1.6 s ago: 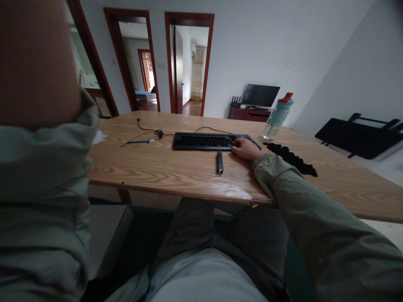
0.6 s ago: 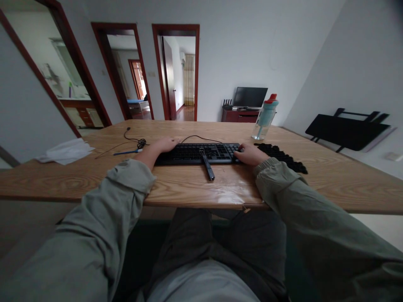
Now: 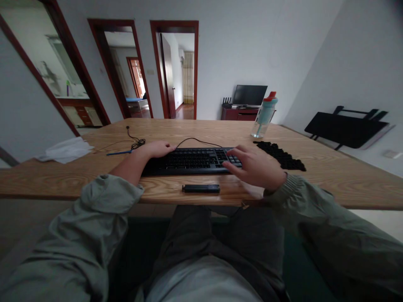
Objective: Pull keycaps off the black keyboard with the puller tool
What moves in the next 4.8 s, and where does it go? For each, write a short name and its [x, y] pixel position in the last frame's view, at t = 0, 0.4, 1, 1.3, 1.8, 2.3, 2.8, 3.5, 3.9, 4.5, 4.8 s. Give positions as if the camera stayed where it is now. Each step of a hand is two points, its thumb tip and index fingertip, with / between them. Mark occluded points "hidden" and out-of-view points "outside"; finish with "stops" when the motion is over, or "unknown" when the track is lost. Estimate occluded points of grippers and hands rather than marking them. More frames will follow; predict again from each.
black keycap puller tool: [201, 189] [203, 178] [222, 146] stops
left hand: [178, 149]/[173, 152] [189, 147]/[188, 148] [208, 142]/[209, 140] [206, 144]/[207, 139] [206, 143]/[206, 136] [206, 143]/[206, 141] [205, 142]/[206, 139] [208, 144]/[207, 143] [214, 157]/[212, 135] [205, 148]/[208, 135] [204, 147]/[206, 135]
right hand: [224, 168]/[226, 161] [199, 182]/[198, 177] [217, 148]/[216, 144] [216, 149]/[217, 145] [217, 151]/[218, 147] [218, 149]/[220, 147] stops

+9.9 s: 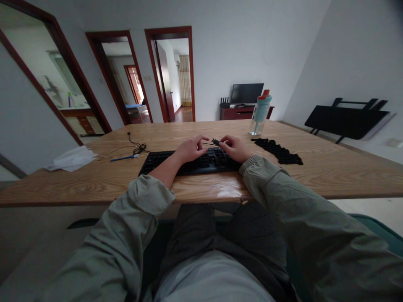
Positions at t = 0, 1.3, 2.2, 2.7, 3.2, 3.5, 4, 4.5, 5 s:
black keycap puller tool: [223, 145] [222, 149] [221, 150] [221, 149] [221, 147] [221, 142] [229, 139] stops
left hand: [206, 150]/[209, 141] [209, 146]/[210, 139] [207, 152]/[209, 148] [207, 152]/[209, 149] [208, 151]/[209, 149] [209, 150]/[208, 148] [214, 152]/[211, 148] [209, 156]/[208, 152] [208, 156]/[211, 156]
right hand: [217, 143]/[220, 145] [217, 147]/[219, 150] [216, 153]/[218, 150] [217, 153]/[218, 151] [220, 149]/[220, 146] [225, 136]/[222, 137] [217, 139]/[220, 144] [219, 141]/[222, 146] [218, 141]/[222, 147]

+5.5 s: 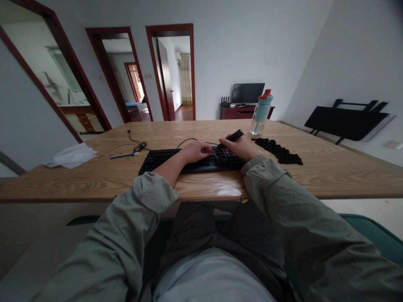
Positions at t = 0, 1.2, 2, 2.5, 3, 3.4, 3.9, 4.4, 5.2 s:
black keycap puller tool: [231, 138] [232, 140] [230, 138] [229, 141] [220, 140] [222, 139] [222, 136] [219, 136] [216, 136]
right hand: [218, 139]/[223, 145] [220, 144]/[222, 146] [218, 140]/[221, 145] [215, 147]/[220, 148] [210, 150]/[216, 150] [215, 151]/[216, 149] [217, 149]/[214, 147] unknown

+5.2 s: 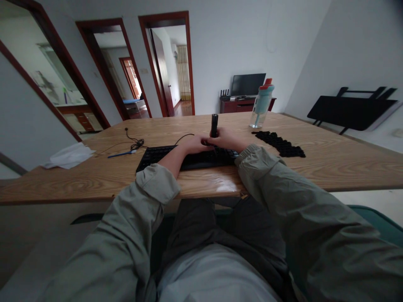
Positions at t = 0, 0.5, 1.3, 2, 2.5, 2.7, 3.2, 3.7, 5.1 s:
black keycap puller tool: [214, 130] [211, 130] [214, 130] [214, 129] [211, 129] [210, 129] [226, 121] [234, 120] [234, 117]
right hand: [204, 141]/[207, 141] [199, 143]/[206, 142] [202, 142]/[209, 144] [204, 133]/[208, 138] [204, 132]/[205, 138] [202, 133]/[203, 139] [213, 123]/[216, 130] [222, 116]/[224, 124] [222, 111]/[221, 118]

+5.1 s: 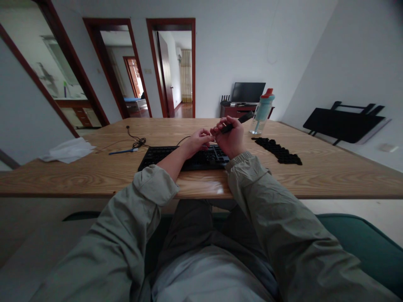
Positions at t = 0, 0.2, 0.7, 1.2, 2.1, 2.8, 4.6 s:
black keyboard: [196, 159] [196, 159] [196, 159] [196, 159] [196, 159] [196, 159] [206, 156]
black keycap puller tool: [237, 122] [237, 122] [239, 123] [242, 124] [235, 126] [252, 231] hidden
small black keycap: hidden hidden hidden hidden hidden [220, 217] [291, 166]
left hand: [214, 138]/[210, 137] [215, 139]/[212, 137] [219, 144]/[217, 141] [220, 156]/[221, 155] [203, 255]/[210, 256] [222, 223]/[208, 207] [164, 169]/[156, 162]
right hand: [226, 116]/[225, 123] [224, 117]/[224, 123] [228, 116]/[227, 123] [229, 118]/[230, 123] [217, 129]/[219, 130] [229, 225]/[214, 217] unknown

